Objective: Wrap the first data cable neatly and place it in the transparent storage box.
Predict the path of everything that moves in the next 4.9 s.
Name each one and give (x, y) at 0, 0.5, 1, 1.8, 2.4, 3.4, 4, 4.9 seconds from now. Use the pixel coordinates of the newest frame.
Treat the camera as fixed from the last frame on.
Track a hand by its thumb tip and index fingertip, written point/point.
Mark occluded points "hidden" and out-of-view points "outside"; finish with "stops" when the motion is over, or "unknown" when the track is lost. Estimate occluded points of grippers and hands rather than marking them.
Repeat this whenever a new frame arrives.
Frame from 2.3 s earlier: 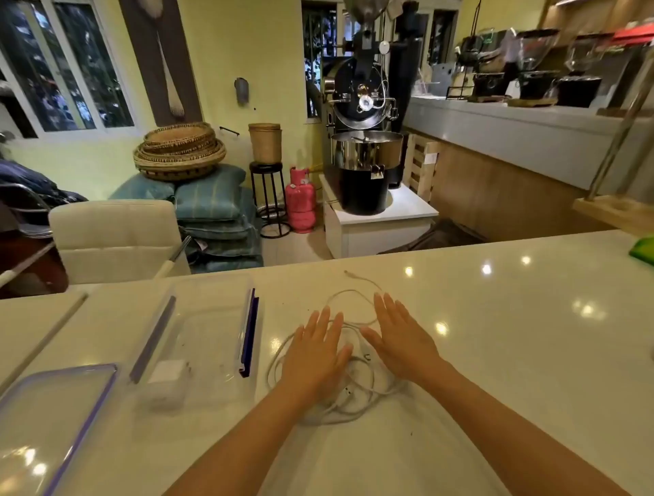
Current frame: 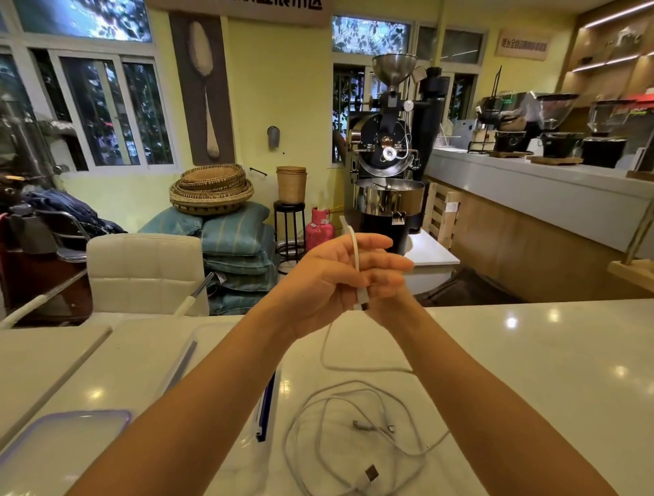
white USB data cable: (356, 302) (314, 320) (353, 354) (363, 310) (333, 315) (336, 348) (338, 291) (309, 295)
left hand: (376, 279)/(400, 250) (320, 276)/(351, 253) (325, 298)/(342, 279) (360, 358)/(411, 337) (359, 290)/(377, 308) (347, 323)/(357, 360) (360, 281)/(364, 313) (322, 276)/(324, 296)

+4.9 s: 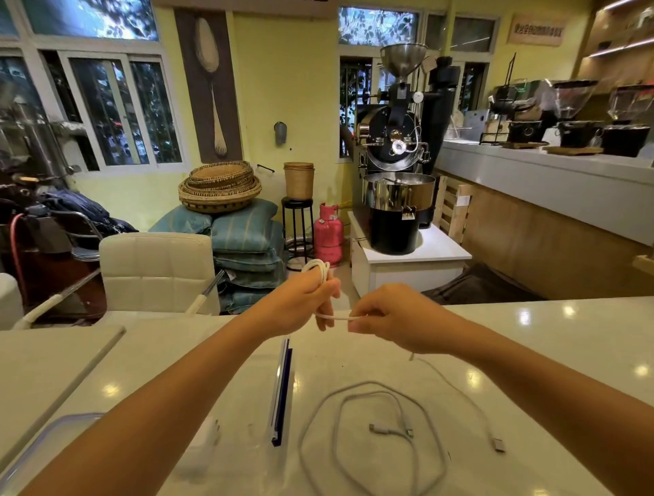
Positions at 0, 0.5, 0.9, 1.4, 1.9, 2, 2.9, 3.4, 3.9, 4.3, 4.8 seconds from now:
white USB data cable: (325, 297) (338, 316) (342, 281) (320, 270) (314, 298) (317, 309) (330, 281) (302, 285) (329, 333) (341, 335) (328, 302)
left hand: (338, 276)/(339, 297) (362, 295)/(358, 338) (364, 265)/(365, 298) (344, 256)/(358, 260) (334, 294)/(327, 316) (334, 302)/(328, 327) (353, 261)/(365, 282) (322, 276)/(331, 301) (353, 321)/(352, 359) (357, 318)/(355, 352) (342, 285)/(348, 306)
right hand: (338, 318)/(342, 326) (370, 243)/(373, 250) (332, 251)/(331, 278) (306, 308)/(297, 317) (361, 306)/(362, 315) (369, 294)/(370, 304) (311, 319)/(309, 327) (334, 349)/(310, 331) (367, 308)/(368, 307) (369, 282)/(356, 290) (323, 291)/(308, 287)

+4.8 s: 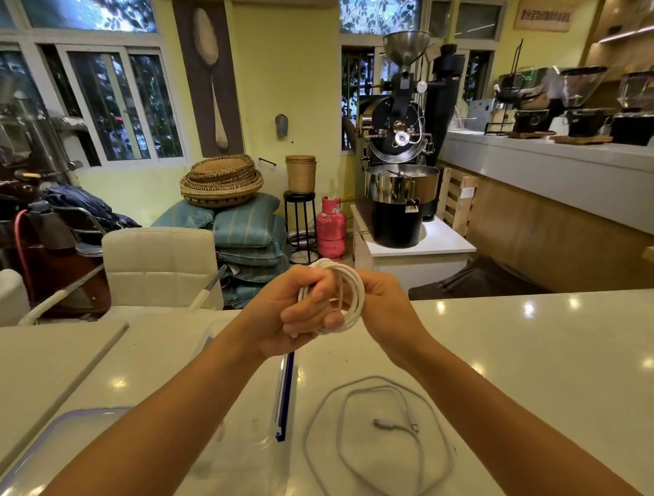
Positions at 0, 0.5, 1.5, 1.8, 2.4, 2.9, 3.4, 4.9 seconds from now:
white USB data cable: (332, 297) (319, 293) (323, 287) (315, 294) (276, 321) (238, 347) (239, 349) (242, 357)
left hand: (346, 279)/(352, 301) (325, 265)/(322, 288) (313, 268)/(317, 291) (304, 275)/(309, 301) (273, 304)/(272, 310) (235, 331)/(239, 325) (228, 341)/(227, 338) (232, 348)/(231, 344)
right hand: (326, 285)/(311, 282) (319, 290)/(309, 288) (326, 291)/(330, 261) (313, 285)/(311, 259) (287, 299)/(285, 303) (250, 336)/(253, 337) (246, 345)/(251, 333) (240, 359)/(245, 358)

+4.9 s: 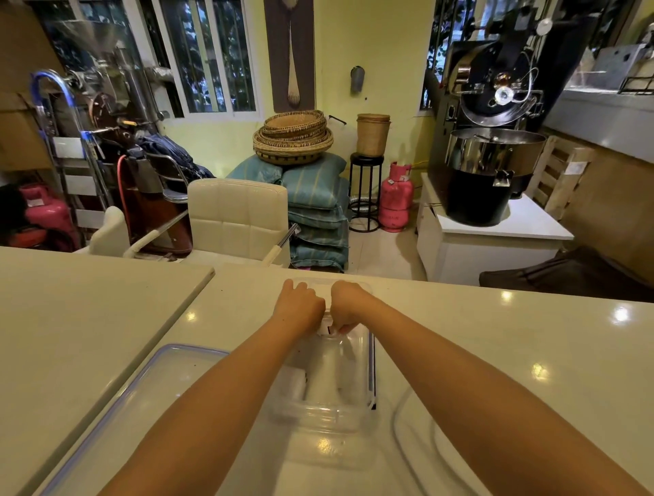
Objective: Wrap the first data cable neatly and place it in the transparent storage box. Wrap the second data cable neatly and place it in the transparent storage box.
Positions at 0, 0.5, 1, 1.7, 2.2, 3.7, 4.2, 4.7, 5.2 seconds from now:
white USB data cable: (328, 323) (340, 332) stops
light grey data cable: (427, 440) (427, 440) (427, 440) (490, 445) (508, 437) (510, 285) (546, 248) (520, 276) (446, 282)
left hand: (316, 311)/(313, 307) (325, 251)/(336, 246) (460, 356)/(460, 344) (510, 360)/(510, 379) (548, 256)/(551, 267) (468, 204)/(492, 229) (527, 241)/(587, 276) (558, 219)/(601, 239) (451, 185)/(475, 196)
right hand: (327, 324)/(335, 326) (411, 268)/(401, 251) (504, 357)/(496, 342) (503, 385)/(514, 371) (517, 291)/(555, 301) (533, 283)/(522, 287) (574, 160)/(592, 166) (480, 213)/(470, 235) (455, 312)/(435, 322)

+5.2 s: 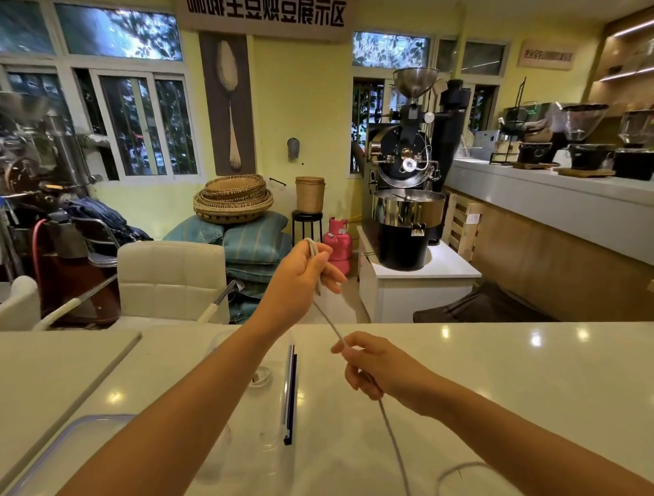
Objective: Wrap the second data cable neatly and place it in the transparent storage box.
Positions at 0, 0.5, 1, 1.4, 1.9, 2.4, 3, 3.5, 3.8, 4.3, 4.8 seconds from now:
light grey data cable: (329, 319) (362, 323) (380, 312) (358, 296) (331, 300) (351, 309) (376, 304) (333, 285) (320, 289) (353, 299) (375, 312)
left hand: (324, 247)/(337, 254) (343, 310)/(354, 319) (381, 309)/(408, 330) (368, 253)/(378, 278) (329, 247)/(334, 266) (344, 302)/(345, 331) (377, 285)/(395, 310) (343, 249)/(357, 273) (329, 248)/(344, 278) (353, 286)/(358, 321) (378, 297)/(393, 326)
right hand: (339, 342)/(326, 352) (382, 295)/(388, 302) (379, 235)/(392, 243) (341, 273)/(336, 287) (339, 325)/(325, 323) (379, 273)/(380, 273) (364, 236)/(380, 252) (322, 313)/(310, 325) (333, 333)/(332, 323) (381, 277)/(373, 277) (379, 231)/(365, 234)

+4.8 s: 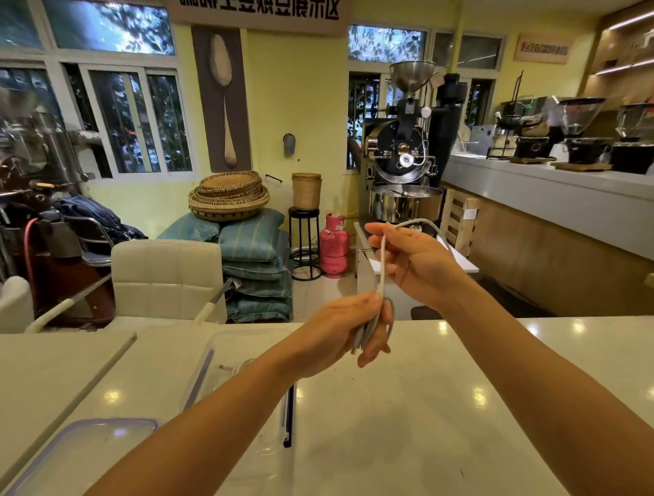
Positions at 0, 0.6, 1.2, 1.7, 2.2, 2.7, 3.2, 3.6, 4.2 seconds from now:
light grey data cable: (376, 312) (371, 314) (338, 282) (366, 303) (362, 289) (322, 290) (357, 327) (364, 329) (340, 307)
left hand: (379, 296)/(395, 326) (378, 293)/(387, 322) (337, 247)/(349, 272) (368, 277)/(379, 306) (362, 265)/(371, 290) (330, 259)/(343, 274) (366, 315)/(372, 345) (369, 308)/(376, 342) (343, 273)/(348, 298)
right hand: (379, 228)/(365, 231) (362, 251)/(359, 252) (331, 313)/(324, 320) (365, 296)/(365, 313) (368, 297)/(366, 312) (343, 340)/(339, 352) (371, 262)/(367, 278) (369, 256)/(369, 262) (343, 301)/(339, 300)

